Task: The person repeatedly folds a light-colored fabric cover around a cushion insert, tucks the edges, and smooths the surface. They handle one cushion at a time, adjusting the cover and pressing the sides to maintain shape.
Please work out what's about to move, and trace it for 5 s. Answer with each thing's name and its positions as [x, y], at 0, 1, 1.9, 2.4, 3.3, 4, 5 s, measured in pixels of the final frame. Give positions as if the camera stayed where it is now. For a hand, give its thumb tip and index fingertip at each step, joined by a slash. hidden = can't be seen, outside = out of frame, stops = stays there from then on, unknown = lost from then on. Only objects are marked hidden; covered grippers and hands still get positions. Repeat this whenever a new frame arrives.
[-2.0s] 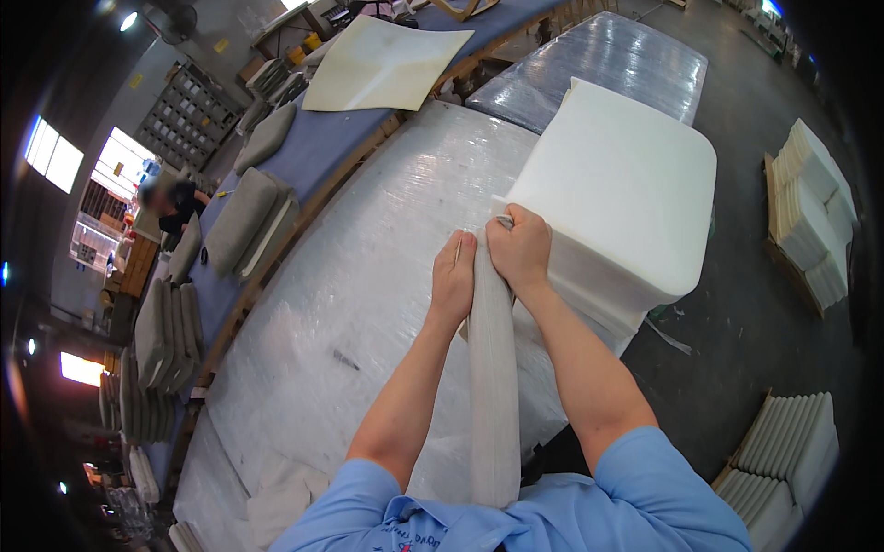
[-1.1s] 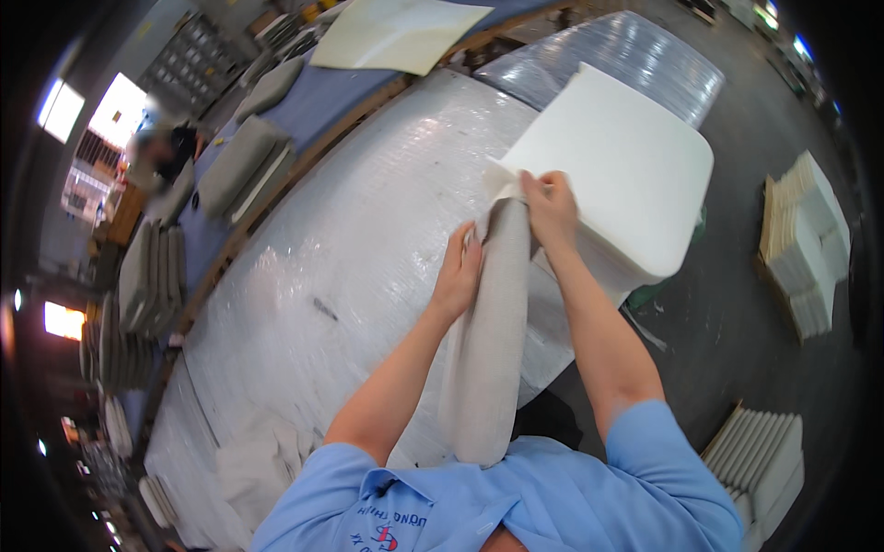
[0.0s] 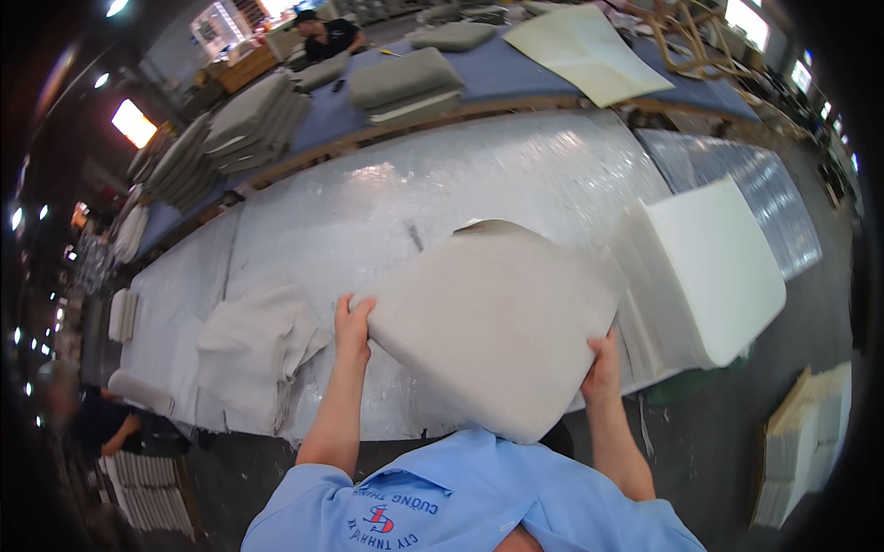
foam cushion in light grey fabric cover: [490, 326] [536, 306] [560, 336] [548, 347] [539, 326] [541, 323] [563, 321]
left hand: [373, 296]/[369, 291] [508, 308]/[510, 264] [553, 247]/[557, 232] [548, 238]/[545, 222] [559, 190]/[571, 200] [578, 181]/[578, 203] [572, 183]/[575, 189]
right hand: [591, 340]/[596, 308] [563, 302]/[546, 241] [600, 272]/[612, 245] [600, 229]/[594, 230] [586, 174]/[591, 204] [596, 179]/[593, 188] [607, 190]/[588, 205]

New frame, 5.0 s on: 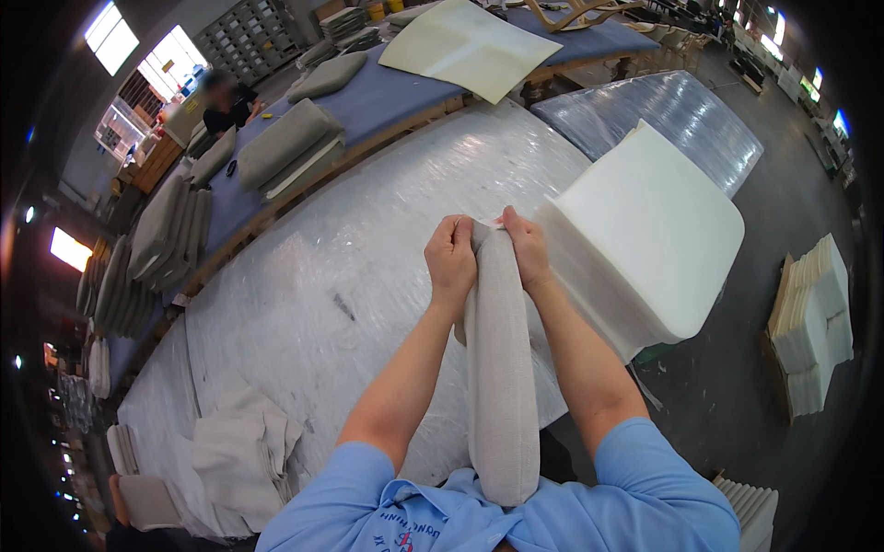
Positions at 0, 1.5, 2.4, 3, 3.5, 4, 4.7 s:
foam cushion in light grey fabric cover: [501, 362] [490, 354] [502, 355] [486, 348] stops
left hand: [465, 217]/[471, 220] [485, 220]/[496, 229] [492, 194]/[505, 225] [460, 213]/[484, 225] [465, 206]/[472, 214] [480, 152]/[481, 172] [479, 210]/[489, 232]
right hand: [506, 208]/[492, 230] [517, 215]/[515, 223] [515, 190]/[514, 195] [491, 184]/[489, 204] [501, 205]/[489, 233] [496, 208]/[484, 228] [525, 224]/[521, 234]

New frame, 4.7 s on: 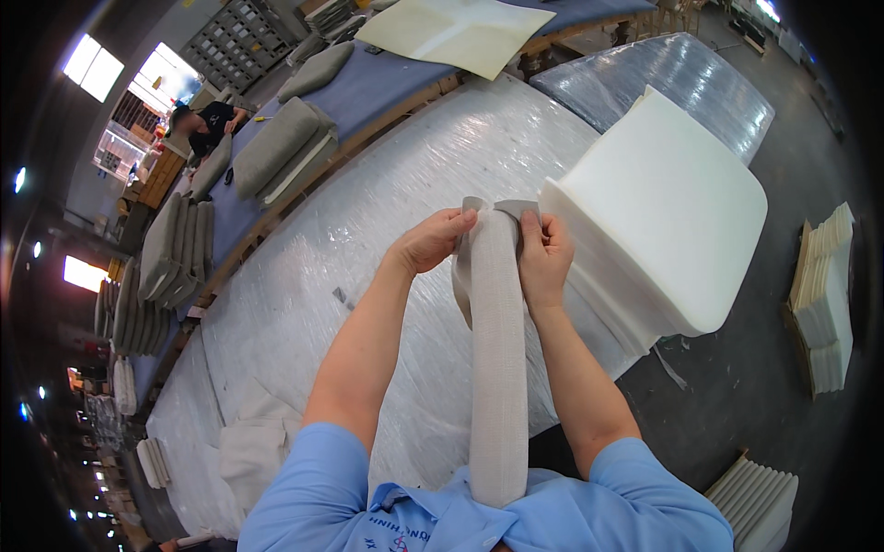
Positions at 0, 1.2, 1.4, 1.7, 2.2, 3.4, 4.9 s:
foam cushion in light grey fabric cover: [497, 352] [513, 358] [498, 360] [488, 361] [470, 338] [529, 341] [518, 444]
left hand: [473, 203]/[490, 222] [483, 185]/[502, 210] [471, 192]/[491, 208] [461, 344]/[458, 297] [461, 374]/[446, 326] [444, 398]/[463, 406] [449, 386]/[442, 385]
right hand: [527, 213]/[523, 224] [500, 181]/[501, 186] [486, 175]/[504, 179] [515, 315]/[509, 286] [497, 309]/[486, 283] [598, 342]/[589, 305] [503, 358]/[499, 343]

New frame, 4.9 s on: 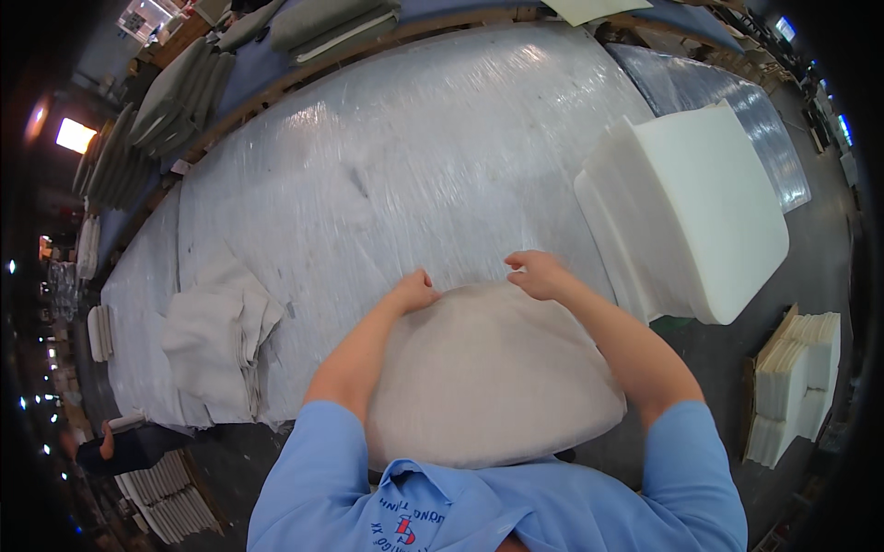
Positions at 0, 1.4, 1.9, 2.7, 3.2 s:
right hand: [511, 277]/[509, 261] [490, 263]/[494, 274] [514, 283]/[528, 286] [517, 263]/[527, 271] [519, 267]/[529, 275]

